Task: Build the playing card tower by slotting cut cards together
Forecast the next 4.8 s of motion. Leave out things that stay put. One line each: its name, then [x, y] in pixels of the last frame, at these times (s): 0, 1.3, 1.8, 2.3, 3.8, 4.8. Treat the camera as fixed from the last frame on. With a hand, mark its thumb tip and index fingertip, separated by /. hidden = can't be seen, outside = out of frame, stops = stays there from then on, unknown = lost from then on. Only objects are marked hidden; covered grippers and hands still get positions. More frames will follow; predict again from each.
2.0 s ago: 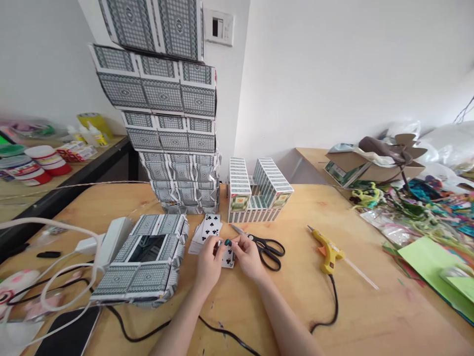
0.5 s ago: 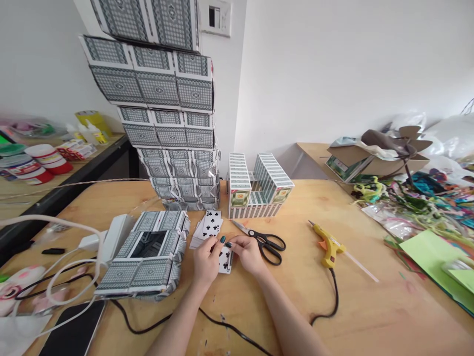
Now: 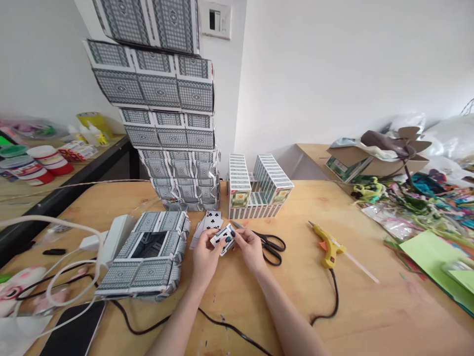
folded interlocked playing cards: [224, 239] [222, 245] [221, 241] [222, 238] [227, 247] [223, 251]
left hand: [223, 239]/[219, 232] [221, 239]/[222, 240] [213, 237]/[216, 233] [214, 237]/[214, 229] [216, 243]/[223, 236] [215, 245]/[219, 244]
right hand: [234, 233]/[233, 235] [226, 247]/[231, 246] [222, 249]/[227, 247] [221, 245]/[224, 244] [233, 239]/[231, 239] [227, 244]/[229, 246]

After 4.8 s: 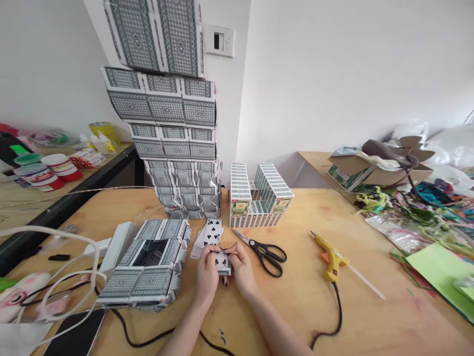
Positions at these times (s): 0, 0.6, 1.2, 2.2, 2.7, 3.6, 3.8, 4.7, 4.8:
folded interlocked playing cards: [223, 261] [224, 261] [223, 264] [225, 263] [227, 268] [228, 269] [227, 267] [229, 246] [229, 247]
left hand: [215, 254]/[220, 253] [220, 248]/[220, 256] [219, 252]/[221, 256] [221, 250]/[219, 259] [225, 251]/[223, 261] [228, 250]/[224, 262] [227, 249]/[222, 261] [223, 250]/[227, 245] [224, 249]/[228, 245]
right hand: [227, 253]/[229, 256] [228, 253]/[230, 253] [227, 249]/[227, 258] [227, 250]/[230, 258] [228, 255]/[230, 263] [231, 258]/[233, 263] [233, 260]/[229, 265] [236, 246]/[232, 245] [236, 247]/[231, 247]

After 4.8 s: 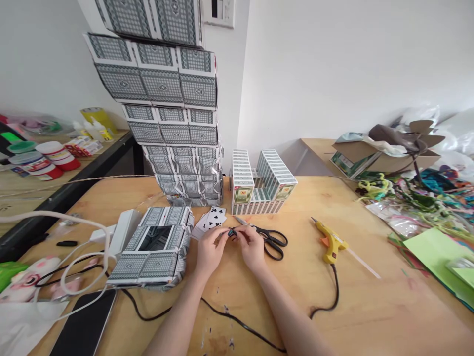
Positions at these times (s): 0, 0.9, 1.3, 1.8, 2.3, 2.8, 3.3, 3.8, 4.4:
folded interlocked playing cards: [232, 232] [235, 244] [238, 238] [238, 241] [237, 240] [239, 243] [233, 237] [234, 238] [237, 246]
left hand: [227, 235]/[230, 231] [228, 236]/[227, 244] [231, 239]/[236, 233] [231, 243]/[237, 234] [229, 239]/[235, 232] [229, 244]/[236, 234] [229, 237]/[230, 228] [227, 238]/[230, 228] [233, 239]/[240, 232]
right hand: [238, 233]/[234, 232] [237, 234]/[239, 238] [241, 230]/[240, 233] [242, 231]/[243, 235] [239, 229]/[241, 234] [242, 232]/[239, 237] [238, 236]/[238, 228] [240, 234]/[237, 230] [240, 242]/[239, 243]

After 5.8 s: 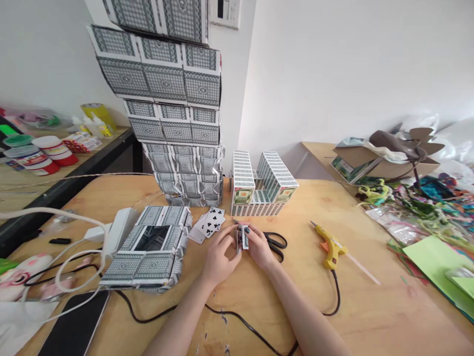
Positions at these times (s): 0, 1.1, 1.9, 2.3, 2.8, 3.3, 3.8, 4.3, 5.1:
left hand: [238, 248]/[239, 249] [237, 247]/[238, 227] [242, 253]/[240, 230] [244, 251]/[239, 229] [233, 242]/[230, 223] [237, 249]/[240, 231] [230, 249]/[236, 226] stops
right hand: [247, 230]/[242, 225] [241, 234]/[238, 226] [241, 237]/[237, 226] [241, 246]/[237, 225] [236, 245]/[248, 220] [236, 249]/[244, 221] [242, 235]/[241, 226] [241, 236]/[241, 238] [240, 235]/[246, 243]

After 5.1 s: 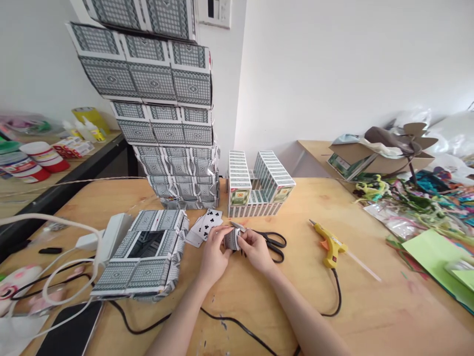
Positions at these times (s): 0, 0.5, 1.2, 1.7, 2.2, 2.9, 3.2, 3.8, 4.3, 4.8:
folded interlocked playing cards: [233, 239] [235, 238] [232, 240] [229, 242] [229, 245] [237, 250] [233, 246] [201, 229] [147, 241] hidden
clubs playing card: [210, 222] [210, 222] [210, 222] [210, 222] [212, 222] [248, 233] [254, 231] [253, 232] [249, 236] [247, 235]
left hand: [226, 251]/[234, 231] [227, 249]/[235, 230] [229, 239]/[227, 246] [226, 238]/[226, 239] [217, 237]/[215, 225] [236, 251]/[242, 243] [236, 256]/[238, 235] [207, 235]/[209, 216] [155, 237]/[151, 235] [208, 235]/[213, 228]
right hand: [238, 237]/[244, 245] [237, 243]/[235, 242] [235, 246]/[234, 243] [235, 239]/[231, 242] [237, 242]/[235, 228] [248, 234]/[252, 223] [258, 231]/[263, 224] [256, 231]/[260, 223] [254, 232]/[255, 226] [252, 231]/[253, 225]

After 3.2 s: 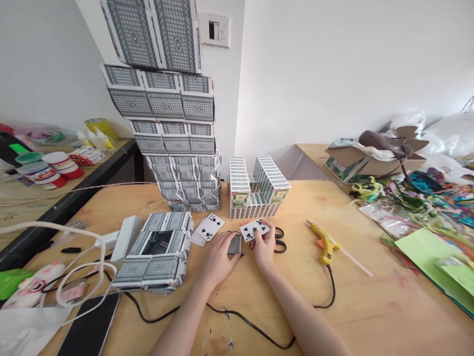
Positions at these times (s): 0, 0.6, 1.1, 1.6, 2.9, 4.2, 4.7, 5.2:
folded interlocked playing cards: [235, 244] [206, 227] [158, 239] hidden hidden hidden hidden hidden
clubs playing card: [254, 230] [253, 231] [249, 234] [247, 234] [238, 231] [234, 236] stops
clubs playing card: [210, 226] [210, 226] [210, 226] [210, 226] [216, 227] [235, 239] stops
left hand: [238, 253]/[239, 234] [211, 233]/[213, 216] [166, 236]/[162, 234] [212, 233]/[216, 228] [217, 236]/[222, 234] [228, 237]/[228, 244] [227, 236]/[229, 232] [226, 236]/[228, 231]
right hand: [257, 231]/[262, 223] [256, 230]/[259, 223] [254, 231]/[255, 226] [252, 230]/[253, 225] [243, 231]/[241, 232] [239, 237]/[238, 234] stops

